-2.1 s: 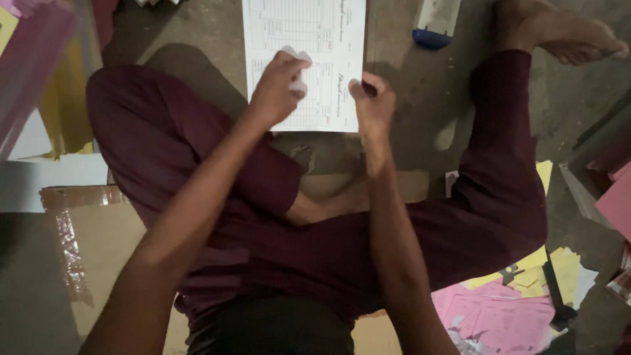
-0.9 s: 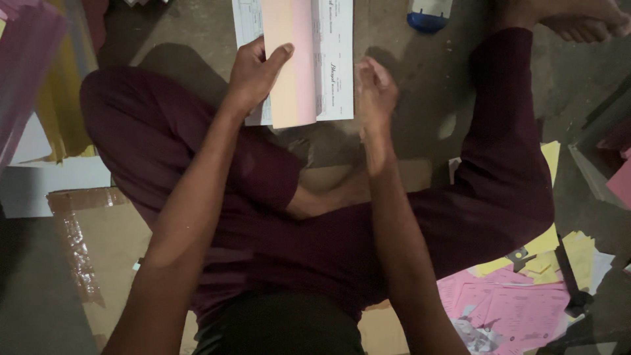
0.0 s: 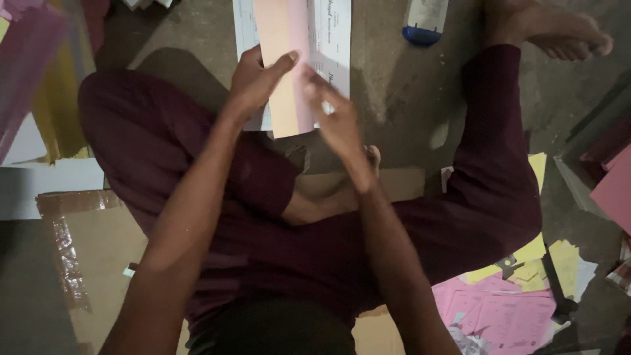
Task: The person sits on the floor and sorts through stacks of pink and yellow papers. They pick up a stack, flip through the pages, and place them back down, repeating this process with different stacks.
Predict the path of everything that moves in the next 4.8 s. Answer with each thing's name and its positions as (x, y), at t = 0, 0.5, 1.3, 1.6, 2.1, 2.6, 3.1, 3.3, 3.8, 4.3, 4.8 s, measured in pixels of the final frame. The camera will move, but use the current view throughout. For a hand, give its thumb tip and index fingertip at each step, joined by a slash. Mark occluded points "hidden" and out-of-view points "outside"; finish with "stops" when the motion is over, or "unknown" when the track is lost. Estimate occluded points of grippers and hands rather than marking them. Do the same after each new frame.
white printed form booklet with coloured pages: (283, 59) (269, 57) (269, 59) (269, 60) (274, 51) (226, 15) outside outside outside stops
white printed form booklet with coloured pages: hidden hidden hidden hidden hidden hidden (275, 45) (275, 45) (275, 45) (286, 54) (284, 53)
left hand: (294, 60)/(291, 57) (291, 62)/(296, 45) (313, 61)/(302, 55) (305, 60)/(301, 57) (314, 72)/(279, 31) (242, 77)/(226, 43) outside outside (244, 61)/(234, 39) (308, 83)/(303, 73) (296, 67)/(288, 74)
right hand: (308, 95)/(311, 74) (329, 117)/(338, 118) (327, 131)/(320, 121) (320, 114)/(327, 109) (333, 92)/(336, 73) (354, 78)/(344, 41) (360, 67)/(350, 63) (351, 73)/(346, 66) (336, 89)/(342, 86) (330, 95)/(337, 86) (332, 82)/(334, 74)

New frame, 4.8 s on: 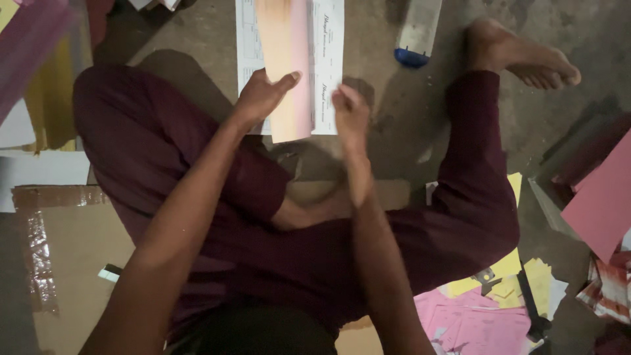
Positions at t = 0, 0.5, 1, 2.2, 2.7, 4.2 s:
white printed form booklet with coloured pages: (288, 61) (289, 67) (286, 68) (285, 57) (296, 42) outside
left hand: (298, 76)/(289, 82) (298, 78)/(291, 81) (295, 78)/(293, 82) (302, 102)/(295, 82) (253, 90)/(207, 69) (218, 52)/(187, 28)
right hand: (331, 93)/(333, 86) (324, 100)/(328, 98) (327, 103)/(335, 96) (330, 93)/(331, 85) (340, 86)/(340, 68) (383, 75)/(386, 56)

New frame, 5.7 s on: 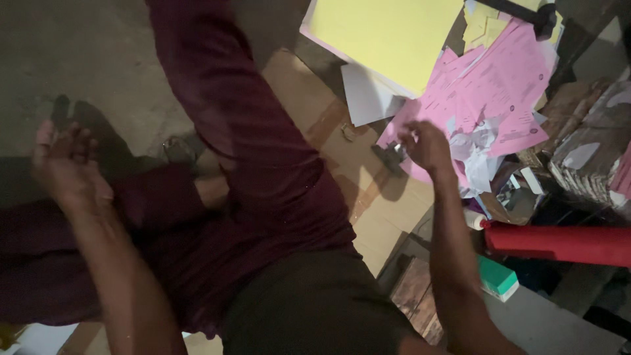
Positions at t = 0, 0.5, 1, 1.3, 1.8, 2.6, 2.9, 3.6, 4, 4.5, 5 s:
thick yellow-topped paper stack: (385, 30) (396, 41) (410, 37) (413, 31) outside (111, 97) (127, 95) (86, 60) (89, 54) (67, 29) (85, 67)
left hand: (63, 134)/(44, 120) (75, 139)/(61, 127) (77, 140)/(66, 126) (80, 141)/(68, 128) (251, 157)/(166, 126) (90, 158)/(84, 144) (118, 122)/(96, 118) (61, 124)/(63, 116) (35, 122)/(7, 98) (12, 117)/(21, 104) (29, 125)/outside
right hand: (403, 132)/(402, 124) (329, 53)/(351, 8) (352, 35)/(364, 16) (353, 32)/(367, 22) outside (201, 56)/(198, 46) (173, 87)/(194, 58) (174, 43)/(171, 30) (163, 34)/outside (162, 21)/outside (160, 41)/outside

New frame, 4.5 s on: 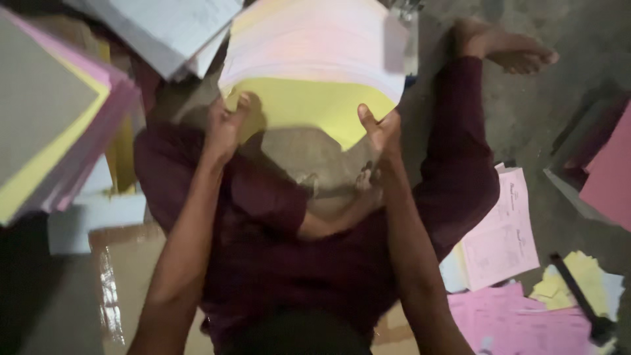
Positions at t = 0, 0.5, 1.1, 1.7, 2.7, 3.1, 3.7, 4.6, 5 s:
thick yellow-topped paper stack: (308, 84) (304, 103) (302, 101) (298, 119) (311, 96) (307, 91) (315, 84) (328, 104) (318, 93)
left hand: (250, 99)/(252, 96) (260, 108)/(240, 65) (270, 89)/(267, 55) (284, 137)/(275, 136) (279, 110)/(272, 101) (281, 109)/(281, 104) (271, 105)/(270, 96) (309, 107)/(307, 43) (277, 93)/(263, 57)
right hand: (360, 110)/(361, 100) (358, 118)/(371, 84) (320, 99)/(345, 57) (317, 128)/(333, 120) (344, 122)/(342, 126) (337, 120)/(338, 110) (345, 116)/(350, 103) (338, 131)/(345, 116) (369, 121)/(398, 102)

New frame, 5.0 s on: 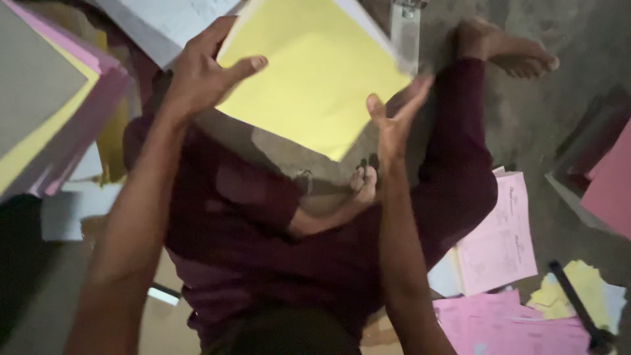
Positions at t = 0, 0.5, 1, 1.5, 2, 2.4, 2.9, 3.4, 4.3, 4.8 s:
thick yellow-topped paper stack: (311, 74) (300, 86) (308, 74) (297, 81) (309, 69) (296, 89) (304, 78) (304, 75) (159, 96) outside
left hand: (266, 70)/(253, 31) (255, 94)/(248, 78) (251, 68)/(230, 44) (259, 72)/(254, 26) (274, 76)/(238, 50) (274, 103)/(268, 87) (267, 87)/(262, 74) (267, 96)/(260, 81) (68, 128)/(55, 96) outside
right hand: (364, 107)/(394, 88) (340, 108)/(354, 93) (354, 91)/(371, 74) (314, 79)/(337, 37) (343, 92)/(342, 84) (327, 107)/(328, 105) (327, 106)/(338, 87) (326, 110)/(333, 96) (235, 117)/(230, 97) outside

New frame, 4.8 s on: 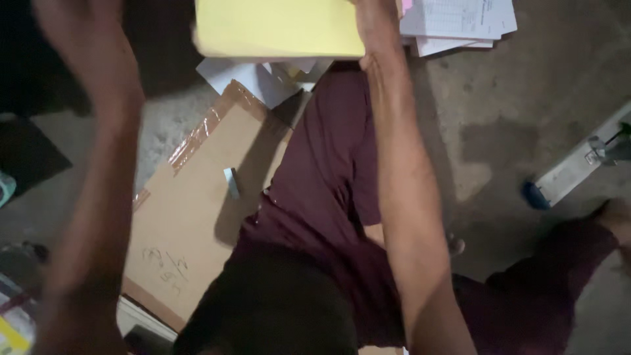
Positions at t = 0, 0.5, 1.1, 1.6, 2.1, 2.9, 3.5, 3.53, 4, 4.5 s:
thick yellow-topped paper stack: (281, 20) (271, 28) (289, 4) hidden hidden hidden hidden hidden hidden (337, 46)
small black and white box: (232, 182) (221, 171) (257, 1) hidden hidden hidden hidden hidden hidden (360, 68)
left hand: (151, 16)/outside (224, 180)/(213, 163) (258, 26)/outside (385, 221)/(397, 220) (440, 247)/(453, 250) (432, 212)/(441, 211) (425, 219)/(435, 219) (424, 220)/(434, 220) (515, 265)/(518, 260) (490, 284)/(503, 265)
right hand: outside outside outside (553, 276)/(569, 265) outside outside outside outside outside outside

